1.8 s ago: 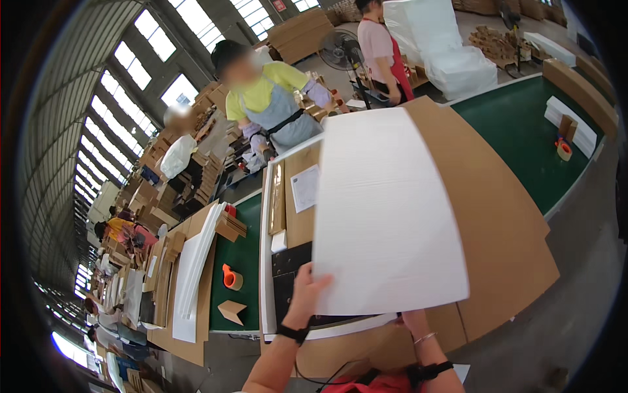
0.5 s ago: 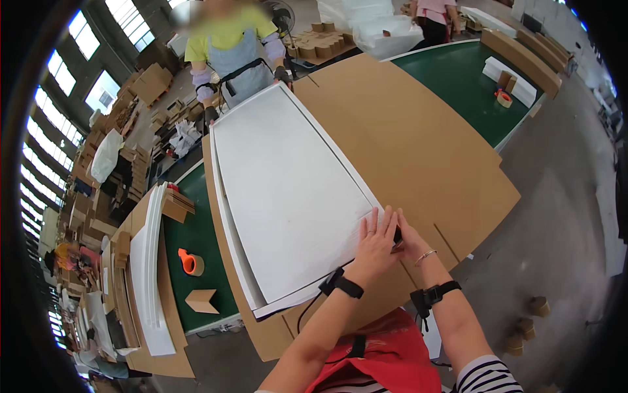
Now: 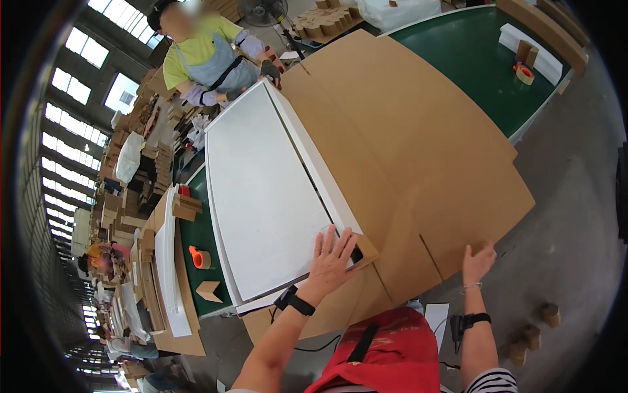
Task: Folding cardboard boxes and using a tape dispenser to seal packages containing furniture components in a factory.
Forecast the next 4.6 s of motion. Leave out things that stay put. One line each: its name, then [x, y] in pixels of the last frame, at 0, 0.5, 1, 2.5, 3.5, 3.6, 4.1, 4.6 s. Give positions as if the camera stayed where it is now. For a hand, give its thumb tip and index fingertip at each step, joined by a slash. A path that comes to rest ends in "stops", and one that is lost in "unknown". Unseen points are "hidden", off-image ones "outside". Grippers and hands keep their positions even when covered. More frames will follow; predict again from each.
large printed cardboard box: [383, 167] [385, 167] [384, 169] [350, 113] [290, 209] [286, 208] [248, 224] [235, 225]
left hand: [358, 268]/[354, 236] [355, 268]/[354, 235] [358, 271]/[361, 238] [380, 250]/[379, 221] [288, 297]/[262, 282] [293, 295]/[268, 277] [293, 299]/[267, 281] [294, 301]/[278, 291]
right hand: [471, 245]/[492, 240] [438, 288]/[441, 295] [358, 270]/[366, 237] [449, 197]/[455, 168] [339, 219]/[356, 190] [322, 226]/[335, 197] [262, 285]/[243, 263] [263, 292]/[250, 284]

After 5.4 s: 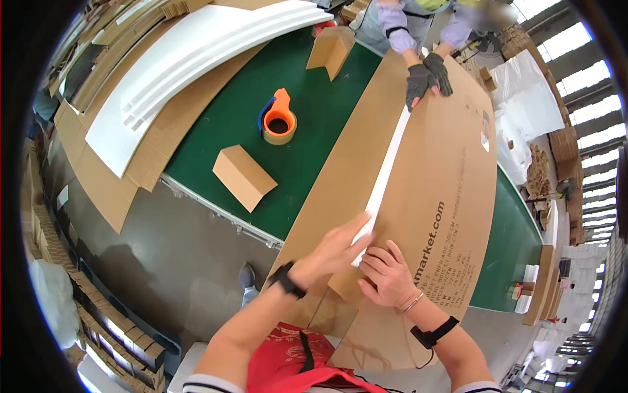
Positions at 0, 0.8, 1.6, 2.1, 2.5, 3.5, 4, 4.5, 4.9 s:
large printed cardboard box: [422, 187] [413, 214] [420, 220] [429, 208] [438, 184] [448, 185] [459, 211] [465, 230] [459, 236]
blue and orange tape dispenser: [278, 119] [278, 119] [278, 119] [278, 119] [278, 119] [278, 119] [301, 150] [438, 267] [332, 228]
left hand: [371, 239]/[369, 218] [351, 258]/[354, 248] [329, 269]/[333, 257] [380, 298]/[352, 259] [382, 303]/[364, 267] [240, 141]/[234, 125] [287, 147]/[287, 142] [412, 269]/[434, 252] [302, 229]/[333, 213]
right hand: [363, 280]/[364, 265] [362, 278]/[360, 268] [360, 283]/[369, 279] [369, 257]/[403, 229] [377, 268]/[404, 232] [379, 279]/[414, 268] [370, 275]/[408, 272] [373, 267]/[416, 285] [373, 268]/[415, 284]

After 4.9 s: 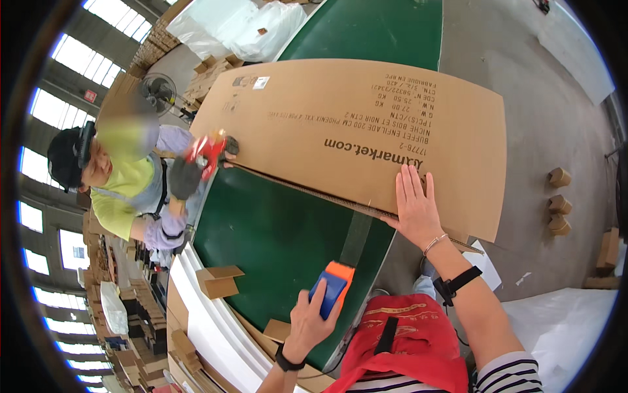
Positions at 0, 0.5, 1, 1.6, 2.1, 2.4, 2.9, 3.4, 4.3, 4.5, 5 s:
large printed cardboard box: [348, 128] [345, 131] [338, 119] [328, 122] [316, 126] [322, 131] [364, 128] [372, 128] [363, 135] [352, 144] [361, 138]
blue and orange tape dispenser: [332, 288] [372, 231] [299, 223] [266, 216] [283, 229] [291, 234] [303, 235] stops
left hand: [339, 298]/[326, 275] [379, 242]/[369, 223] [309, 225]/[293, 203] [276, 223]/[266, 203] [323, 207]/[316, 199] [317, 251]/[307, 231] [392, 241]/[400, 240] [397, 215]/[423, 222] [400, 251]/[405, 239] [407, 245]/[410, 233] [410, 259]/[409, 246]
right hand: [385, 219]/[402, 175] [385, 215]/[401, 171] [355, 203]/[367, 158] [335, 193]/[333, 151] [329, 195]/[330, 153] [333, 192]/[331, 151] [373, 200]/[359, 173] [472, 232]/[473, 207] [500, 137]/[498, 139] [477, 92]/[470, 94] [446, 123]/[436, 125]

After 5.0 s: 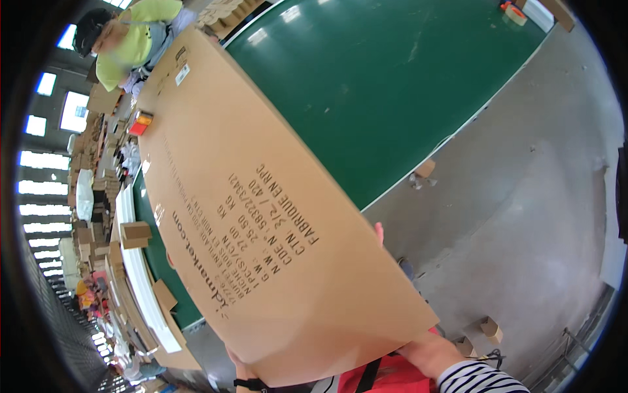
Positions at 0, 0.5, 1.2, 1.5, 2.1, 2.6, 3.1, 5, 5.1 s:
large printed cardboard box: [245, 201] [237, 215] [221, 206] [234, 191] [211, 179] [217, 158] [201, 171] [201, 197] [202, 198]
blue and orange tape dispenser: [172, 258] [172, 258] [172, 258] [172, 258] [172, 258] [178, 253] [177, 355] [237, 354] [240, 357]
left hand: [228, 328]/[240, 316] [227, 341]/[238, 324] [270, 329]/[272, 325] [312, 306]/[318, 295] [248, 315]/[254, 300] [198, 265]/[188, 259] [202, 364]/[208, 359] [242, 337]/[256, 330] [242, 339]/[257, 332]
right hand: [360, 243]/[361, 224] [390, 237]/[365, 242] [350, 266]/[310, 236] [354, 253]/[315, 231] [372, 263]/[327, 243] [370, 264]/[354, 245] [365, 264]/[321, 244] [319, 289]/[273, 260] [319, 289]/[272, 259]

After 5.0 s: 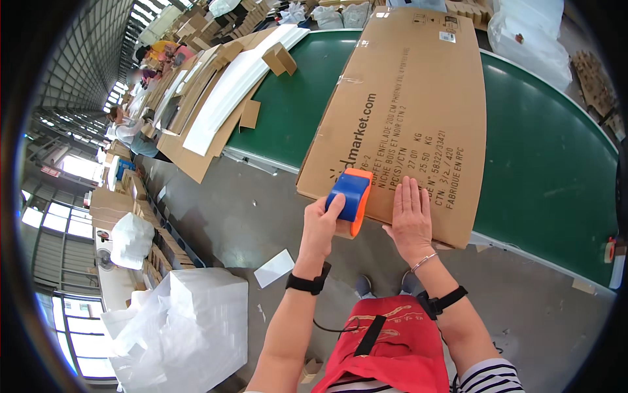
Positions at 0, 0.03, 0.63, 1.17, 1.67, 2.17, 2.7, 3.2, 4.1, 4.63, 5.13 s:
large printed cardboard box: [407, 113] [408, 114] [408, 112] [412, 110] [411, 107] [405, 106] [384, 104] [422, 109] [416, 114] [415, 105] [418, 126]
blue and orange tape dispenser: [349, 199] [348, 203] [366, 241] [296, 257] [266, 191] [251, 240] [298, 201] [277, 233] [269, 235] [345, 270] [382, 318]
left hand: [342, 195]/[350, 202] [340, 197]/[349, 204] [369, 234]/[363, 244] [297, 258]/[301, 265] [269, 205]/[280, 206] [253, 247]/[258, 249] [320, 213]/[315, 210] [285, 241]/[284, 235] [266, 238]/[269, 239] [338, 279]/[339, 275] [381, 325]/[379, 321]
right hand: [388, 228]/[401, 185] [389, 227]/[402, 184] [392, 232]/[405, 188] [371, 225]/[380, 181] [336, 210]/[341, 168] [335, 210]/[327, 174] [337, 205]/[325, 175] [338, 213]/[338, 202] [449, 255]/[445, 249] [444, 266]/[447, 263] [453, 251]/[449, 251]

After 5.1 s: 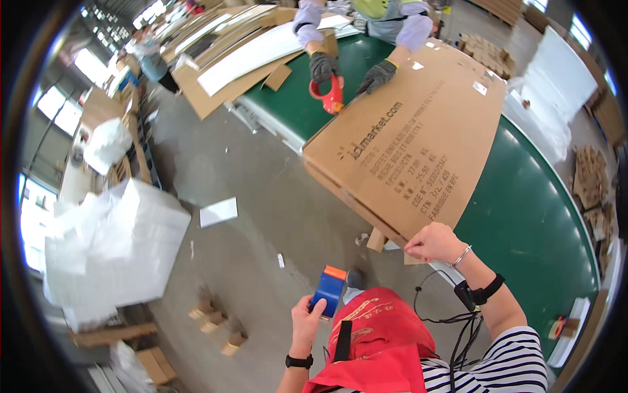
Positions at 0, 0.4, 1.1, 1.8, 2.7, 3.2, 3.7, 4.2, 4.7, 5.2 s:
large printed cardboard box: [417, 138] [415, 137] [419, 139] [419, 142] [429, 148] [430, 142] [427, 127] stops
blue and orange tape dispenser: [329, 291] [385, 333] [429, 281] [426, 324] [359, 338] [299, 305] [346, 200] [339, 175] [286, 171] [227, 243]
left hand: [324, 300]/[322, 297] [380, 336]/[381, 338] [430, 299]/[425, 293] [425, 343]/[419, 340] [354, 336]/[355, 342] [290, 304]/[297, 311] [325, 237]/[330, 221] [334, 145]/[342, 149] [341, 116]/[340, 119] [369, 121]/[369, 121]
right hand: [412, 251]/[407, 251] [414, 239]/[405, 236] [409, 241]/[396, 236] [437, 254]/[403, 239] [445, 282]/[438, 284] [487, 225]/[461, 216] [348, 216]/[342, 208] [327, 196]/[345, 191] [263, 169]/[274, 184] [213, 234]/[217, 247]

